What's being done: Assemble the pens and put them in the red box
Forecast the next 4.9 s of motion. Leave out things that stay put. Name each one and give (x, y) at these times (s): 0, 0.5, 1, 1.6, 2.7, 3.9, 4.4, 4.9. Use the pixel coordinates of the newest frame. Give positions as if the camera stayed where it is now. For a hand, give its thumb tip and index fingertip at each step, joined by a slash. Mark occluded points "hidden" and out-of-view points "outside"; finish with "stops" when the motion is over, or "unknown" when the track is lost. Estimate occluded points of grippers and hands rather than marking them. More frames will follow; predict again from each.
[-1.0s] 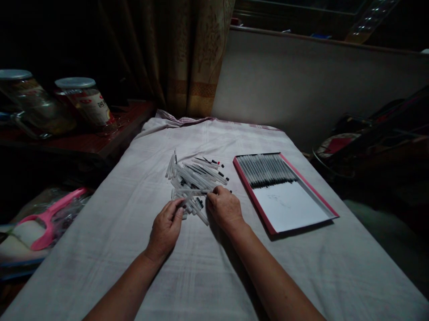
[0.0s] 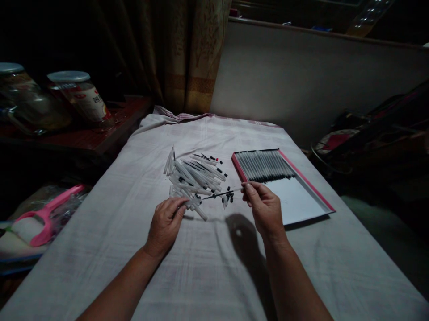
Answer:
translucent pen barrel: (186, 202) (189, 205) (189, 205) (195, 208) (202, 214) (213, 216) (230, 204) (238, 199)
small black end plug: hidden hidden hidden (209, 208) (214, 215) hidden hidden hidden
left hand: (184, 207)/(189, 201) (186, 209)/(191, 203) (187, 209)/(191, 203) (192, 213)/(196, 207) (195, 218)/(200, 212) (194, 207)/(197, 201) (197, 200)/(196, 199) (195, 195)/(199, 198)
right hand: (245, 185)/(240, 186) (222, 202)/(216, 194) (218, 198)/(217, 196) (212, 209)/(206, 209) (217, 217)/(212, 216) (230, 213)/(227, 217) (248, 204)/(245, 204) (246, 207)/(243, 202)

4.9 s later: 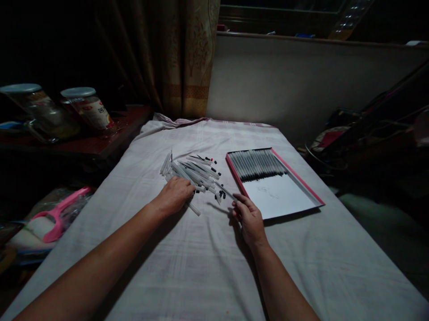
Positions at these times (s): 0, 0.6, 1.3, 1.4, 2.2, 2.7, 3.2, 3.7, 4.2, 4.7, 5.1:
translucent pen barrel: (229, 193) (206, 210) (202, 211) (202, 214) (199, 221) (271, 161) (264, 164) hidden hidden hidden hidden
clear pen cap: hidden (180, 204) (183, 208) (187, 212) (189, 221) hidden hidden hidden hidden hidden hidden
translucent pen barrel: hidden hidden hidden hidden hidden hidden hidden hidden (205, 187) (187, 201) (182, 198)
left hand: (189, 192)/(194, 195) (186, 204)/(181, 202) (189, 210)/(185, 209) (191, 214)/(188, 215) (190, 223)/(186, 231) (180, 203)/(184, 200) (180, 202)/(182, 201) (181, 203)/(182, 202) (180, 205)/(180, 199) (180, 208)/(182, 203) (176, 204)/(180, 197)
right hand: (235, 200)/(234, 197) (218, 212)/(215, 214) (217, 215)/(212, 215) (216, 217)/(211, 216) (212, 222)/(207, 227) (271, 164)/(271, 164) (263, 161)/(264, 163) (220, 176)/(220, 176) (217, 183)/(215, 182) (216, 179)/(214, 178) (222, 176)/(221, 176)

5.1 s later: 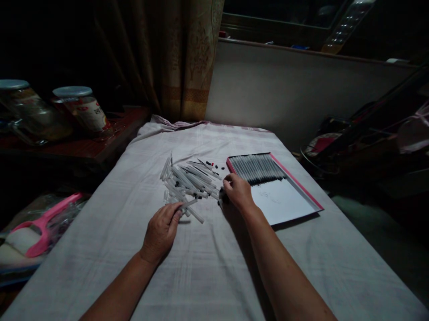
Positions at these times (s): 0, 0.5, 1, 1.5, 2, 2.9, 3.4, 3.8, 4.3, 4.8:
translucent pen barrel: (186, 205) (183, 204) (181, 207) (185, 205) (189, 208) (195, 214) (196, 216) (199, 219) stops
thin black ink refill: (210, 175) (217, 190) (203, 197) hidden hidden hidden hidden hidden hidden hidden
small black end plug: hidden hidden hidden hidden (220, 189) (207, 211) (208, 216) (209, 218) (211, 220) (212, 221)
left hand: (180, 212)/(183, 205) (177, 211)/(180, 204) (179, 212)/(182, 206) (180, 213)/(183, 205) (182, 216)/(186, 208) (187, 222)/(192, 213) (189, 223)/(194, 216) (190, 225)/(195, 218) stops
right hand: (224, 181)/(223, 181) (243, 178)/(244, 180) (228, 184)/(229, 186) (225, 188)/(222, 187) (219, 190)/(218, 190) (208, 210)/(206, 212) (209, 216)/(207, 215) (211, 217)/(209, 221) (212, 223)/(208, 220) (213, 222)/(209, 221)

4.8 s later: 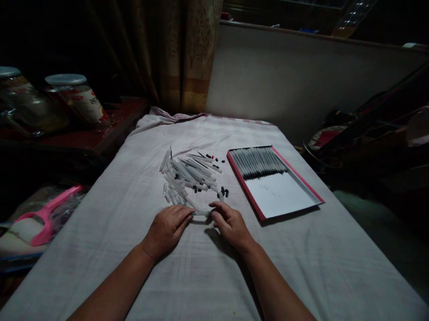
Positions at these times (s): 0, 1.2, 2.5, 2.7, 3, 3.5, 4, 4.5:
translucent pen barrel: (199, 213) (200, 215) (205, 205) (204, 205) (201, 209) (200, 214) stops
clear pen cap: hidden hidden (178, 199) (181, 201) (185, 207) (186, 212) (186, 210) hidden
left hand: (190, 217)/(195, 212) (190, 220)/(196, 213) (176, 203)/(179, 198) (178, 202)/(180, 200) (185, 209)/(186, 206) (186, 214)/(187, 211) (188, 210)/(187, 209) (186, 205)/(182, 221)
right hand: (212, 214)/(208, 213) (213, 215)/(211, 224) (219, 209)/(214, 207) (218, 210)/(213, 209) (216, 213)/(210, 211) (213, 216)/(206, 218) (212, 216)/(207, 222) (211, 219)/(208, 226)

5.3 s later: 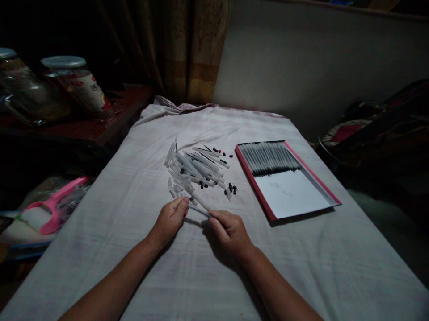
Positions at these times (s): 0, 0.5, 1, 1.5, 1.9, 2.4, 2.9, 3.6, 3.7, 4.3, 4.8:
translucent pen barrel: (200, 210) (268, 163) (278, 154) hidden hidden hidden hidden hidden hidden hidden hidden
translucent pen barrel: hidden hidden hidden hidden hidden (204, 189) (193, 195) (188, 190) (188, 191) (186, 193) (188, 194)
thin black ink refill: hidden hidden hidden hidden hidden hidden hidden (221, 168) (219, 174) (213, 181) (198, 191)
left hand: (191, 199)/(185, 214) (179, 190)/(183, 207) (181, 192)/(182, 207) (182, 192)/(183, 206) (182, 192)/(184, 206) (192, 207)/(191, 196) (187, 202)/(190, 196) (183, 197)/(186, 191) (182, 198)/(186, 191) (182, 198)/(186, 191) (186, 201)/(190, 193)
right hand: (211, 219)/(203, 217) (269, 168)/(265, 167) (280, 154)/(279, 155) (269, 151)/(265, 149) (228, 168)/(229, 168) (219, 189)/(217, 191) (223, 168)/(221, 167) (247, 162)/(247, 161) (245, 163)/(246, 161) (239, 169)/(238, 168) (232, 177)/(226, 175)

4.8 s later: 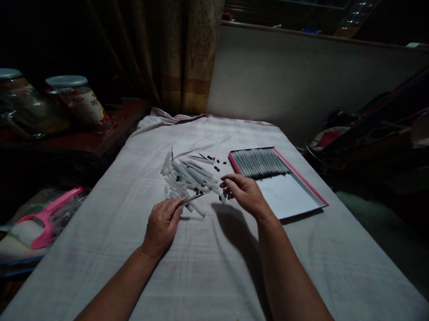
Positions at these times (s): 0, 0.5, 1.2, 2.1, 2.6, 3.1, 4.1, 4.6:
translucent pen barrel: (184, 202) (187, 203) (193, 208) (198, 212) (201, 216) (203, 219) (205, 223) (214, 211)
small black end plug: hidden hidden (218, 205) (208, 212) (211, 217) (213, 219) hidden hidden
left hand: (181, 208)/(186, 200) (182, 209)/(186, 200) (186, 214)/(191, 205) (190, 218)/(195, 209) (193, 222)/(199, 214) (194, 223)/(199, 215) (198, 227)/(203, 220) (190, 209)/(192, 206)
right hand: (225, 183)/(219, 181) (229, 194)/(228, 194) (217, 204)/(217, 203) (211, 213)/(209, 217) (212, 219)/(210, 221) (215, 222)/(211, 224) (213, 226)/(210, 226) (233, 218)/(226, 215)

